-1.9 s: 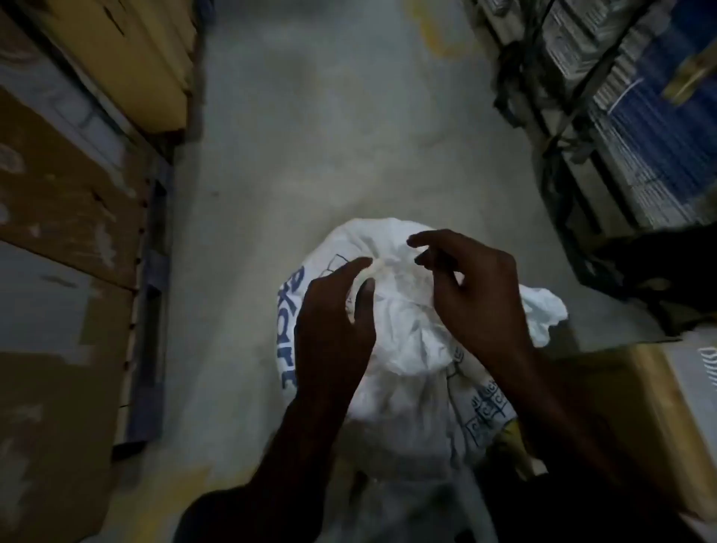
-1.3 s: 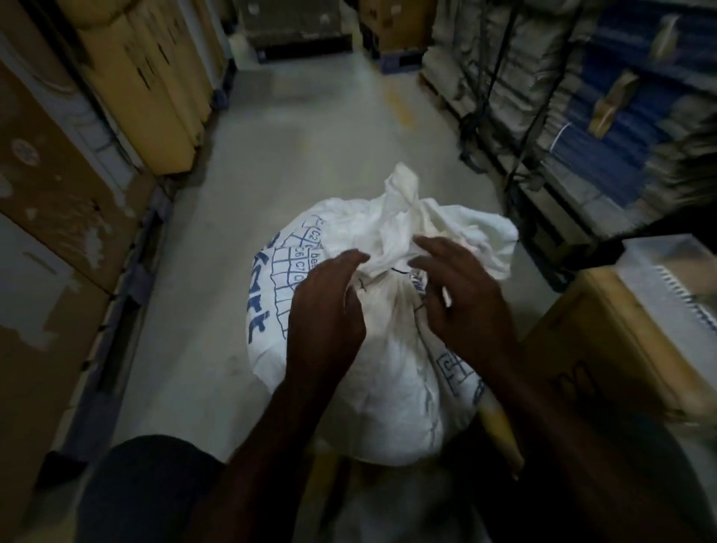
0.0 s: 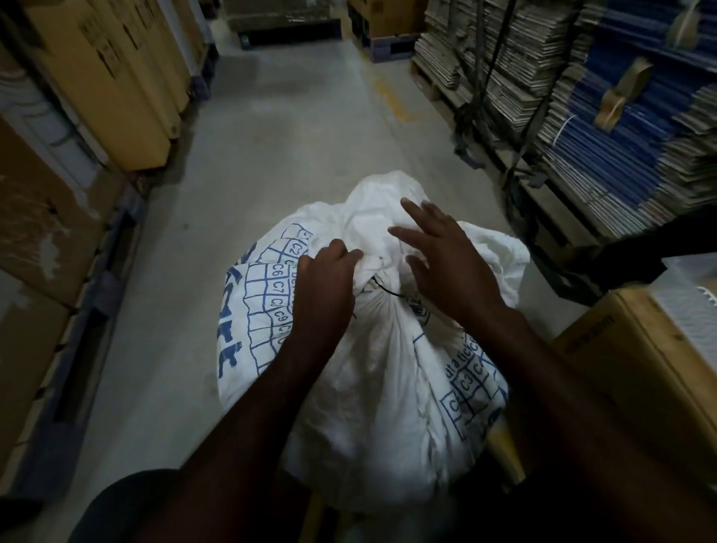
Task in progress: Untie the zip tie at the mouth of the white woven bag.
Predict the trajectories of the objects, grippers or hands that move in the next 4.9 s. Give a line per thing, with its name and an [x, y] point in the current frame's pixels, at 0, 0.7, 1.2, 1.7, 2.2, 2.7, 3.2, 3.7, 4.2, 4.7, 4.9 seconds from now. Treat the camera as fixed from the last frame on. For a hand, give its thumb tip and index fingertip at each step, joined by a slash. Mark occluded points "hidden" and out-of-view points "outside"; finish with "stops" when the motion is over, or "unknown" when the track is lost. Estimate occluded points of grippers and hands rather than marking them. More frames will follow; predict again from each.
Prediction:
left hand: [340, 283]/[359, 255] [357, 264]/[367, 228] [366, 239]/[374, 222] [376, 271]/[369, 275] [388, 287]/[380, 281] [374, 274]/[380, 282] [381, 284]/[380, 280] [384, 305]/[393, 303] [377, 297]/[377, 281] [386, 282]/[380, 284] [384, 284]/[381, 283]
right hand: [414, 256]/[393, 227] [406, 262]/[389, 234] [386, 264]/[384, 223] [411, 261]/[384, 214] [396, 261]/[403, 245] [402, 255]/[409, 238] [393, 268]/[382, 236] [397, 278]/[384, 269] [397, 303]/[390, 283] stops

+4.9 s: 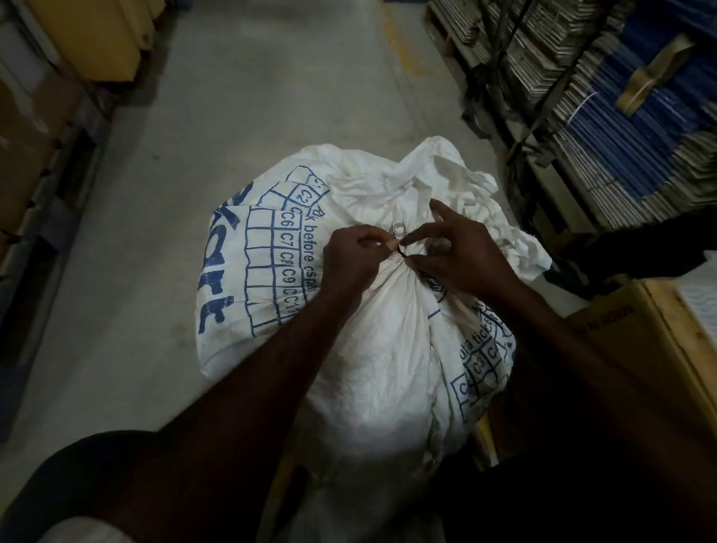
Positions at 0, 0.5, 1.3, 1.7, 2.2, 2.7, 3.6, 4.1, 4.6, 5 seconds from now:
black zip tie: [401, 253] [403, 250] [412, 254] [408, 252] [389, 248] [413, 250] [424, 252] [432, 248] [418, 244] [429, 239]
left hand: [395, 246]/[391, 244] [397, 243]/[396, 241] [399, 252]/[399, 256] [400, 250]/[394, 253] [372, 261]/[379, 250] [401, 249]/[402, 227] [423, 250]/[419, 241] [418, 241]/[421, 243] [409, 244]/[405, 242] [405, 229]/[402, 229]
right hand: [408, 264]/[403, 240] [397, 247]/[401, 238] [413, 242]/[415, 239] [418, 232]/[406, 232] [384, 252]/[387, 237] [405, 240]/[410, 230] [417, 250]/[426, 232] [415, 252]/[430, 241] [416, 242]/[417, 241] [430, 257]/[431, 247]

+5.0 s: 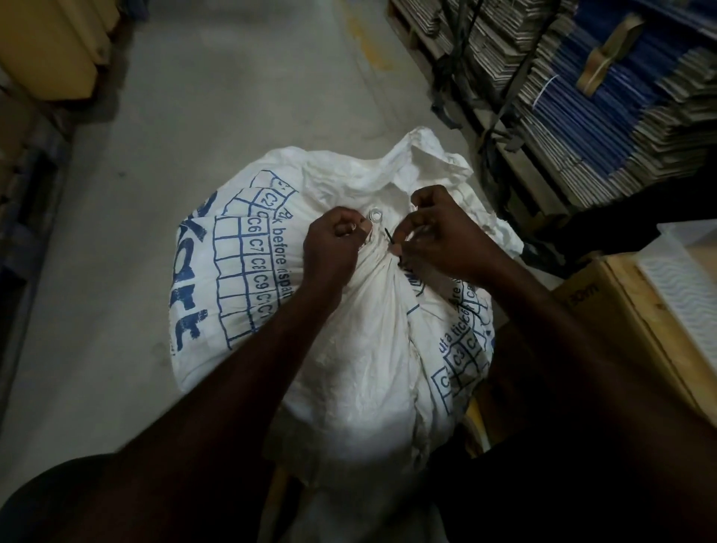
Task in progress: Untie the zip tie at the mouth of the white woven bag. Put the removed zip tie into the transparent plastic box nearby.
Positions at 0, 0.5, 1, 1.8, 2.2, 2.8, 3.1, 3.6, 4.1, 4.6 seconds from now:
black zip tie: [389, 237] [387, 221] [379, 284] [538, 272] [702, 297] [662, 298] [682, 290] [715, 310] stops
left hand: [368, 228]/[365, 228] [370, 236]/[370, 234] [354, 285]/[382, 291] [578, 305]/[590, 298] outside outside outside [610, 321]/[663, 249] [351, 303]/[356, 222] [270, 245]/[301, 234]
right hand: [395, 254]/[394, 244] [425, 231]/[414, 219] [406, 370]/[392, 350] outside/[716, 339] outside outside outside outside [494, 261]/[527, 156] [320, 344]/[321, 336]

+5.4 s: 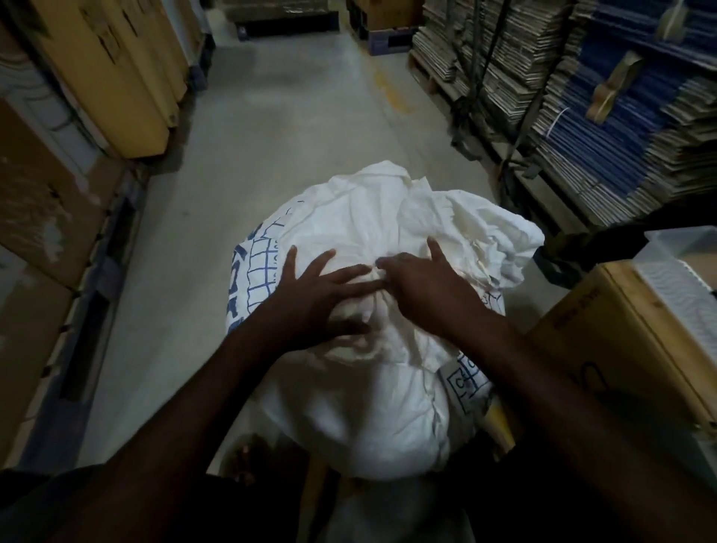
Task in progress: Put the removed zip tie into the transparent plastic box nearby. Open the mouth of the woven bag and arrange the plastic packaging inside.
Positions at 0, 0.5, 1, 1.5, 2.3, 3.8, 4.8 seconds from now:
white woven bag with blue print: [370, 319] [371, 319] [365, 310] [359, 305] [369, 301] [371, 308] [369, 294]
left hand: [368, 327]/[381, 274] [375, 280]/[384, 258] [380, 326]/[330, 271] [346, 304]/[298, 279] [341, 352]/[348, 296] [345, 297]/[321, 235] [276, 290]/[288, 236]
right hand: [393, 289]/[379, 264] [412, 316]/[399, 308] [416, 306]/[396, 292] [414, 340]/[437, 276] [396, 218]/[378, 201] [348, 425]/[336, 373] [465, 265]/[453, 240]

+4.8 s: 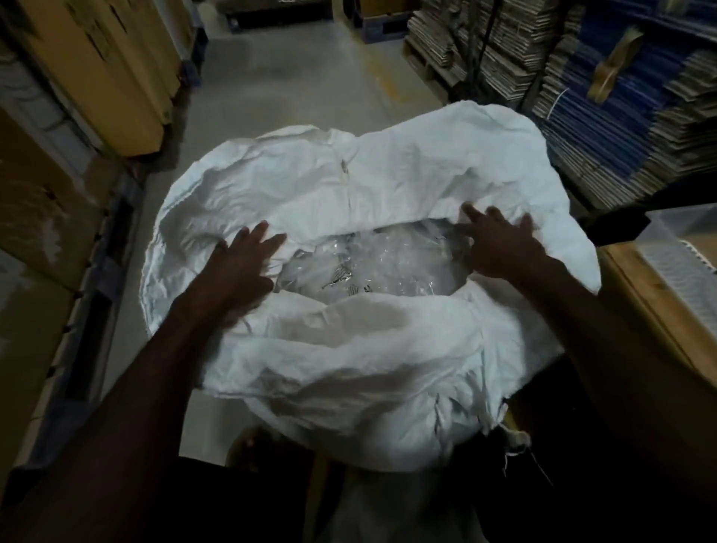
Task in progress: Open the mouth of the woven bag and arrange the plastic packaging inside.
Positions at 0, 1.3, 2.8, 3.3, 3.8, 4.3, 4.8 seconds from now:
white woven bag with blue print: [367, 286] [382, 335] [369, 319] [381, 311] [376, 312] [383, 304] [368, 293]
left hand: [272, 284]/[282, 229] [342, 314]/[356, 269] [342, 282]/[346, 228] [347, 322]/[356, 303] [310, 344]/[332, 312] [347, 347]/[344, 320] [313, 319]/[330, 286]
right hand: [463, 252]/[450, 227] [401, 356]/[418, 261] [403, 334]/[387, 255] [439, 303]/[423, 299] [389, 379]/[385, 349] [417, 340]/[397, 339] [433, 313]/[389, 275]

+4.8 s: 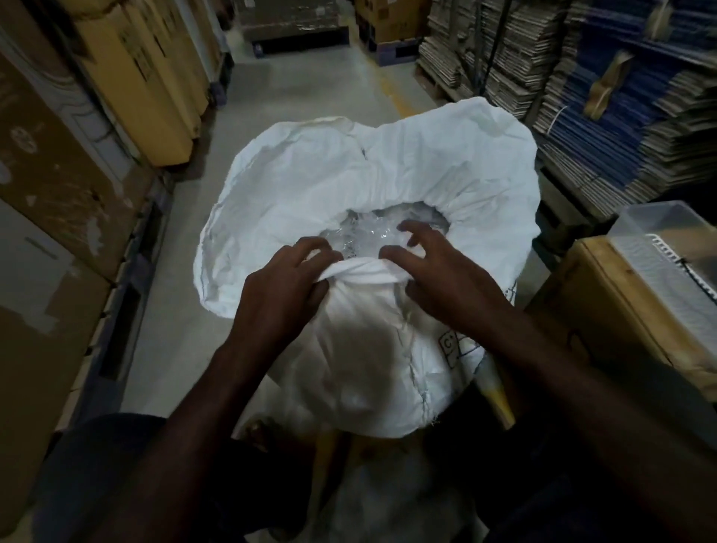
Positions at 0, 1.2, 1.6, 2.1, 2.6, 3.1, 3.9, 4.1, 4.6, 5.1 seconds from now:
white woven bag with blue print: [370, 263] [366, 254] [372, 269] [358, 260] [361, 263] [353, 262] [356, 273] [349, 276] [280, 233] [310, 268]
left hand: [324, 284]/[339, 256] [395, 272]/[380, 251] [418, 285]/[396, 237] [356, 291]/[378, 275] [390, 305]/[382, 259] [356, 290]/[368, 260] [378, 361]/[360, 332] [357, 345]/[355, 319] [207, 274]/[212, 232] [312, 335]/[305, 273]
right hand: [423, 283]/[386, 248] [420, 251]/[414, 238] [430, 268]/[403, 247] [421, 316]/[409, 247] [441, 271]/[426, 247] [413, 314]/[393, 257] [430, 323]/[414, 299] [411, 322]/[405, 307] [313, 285]/[303, 260] [338, 283]/[322, 270]

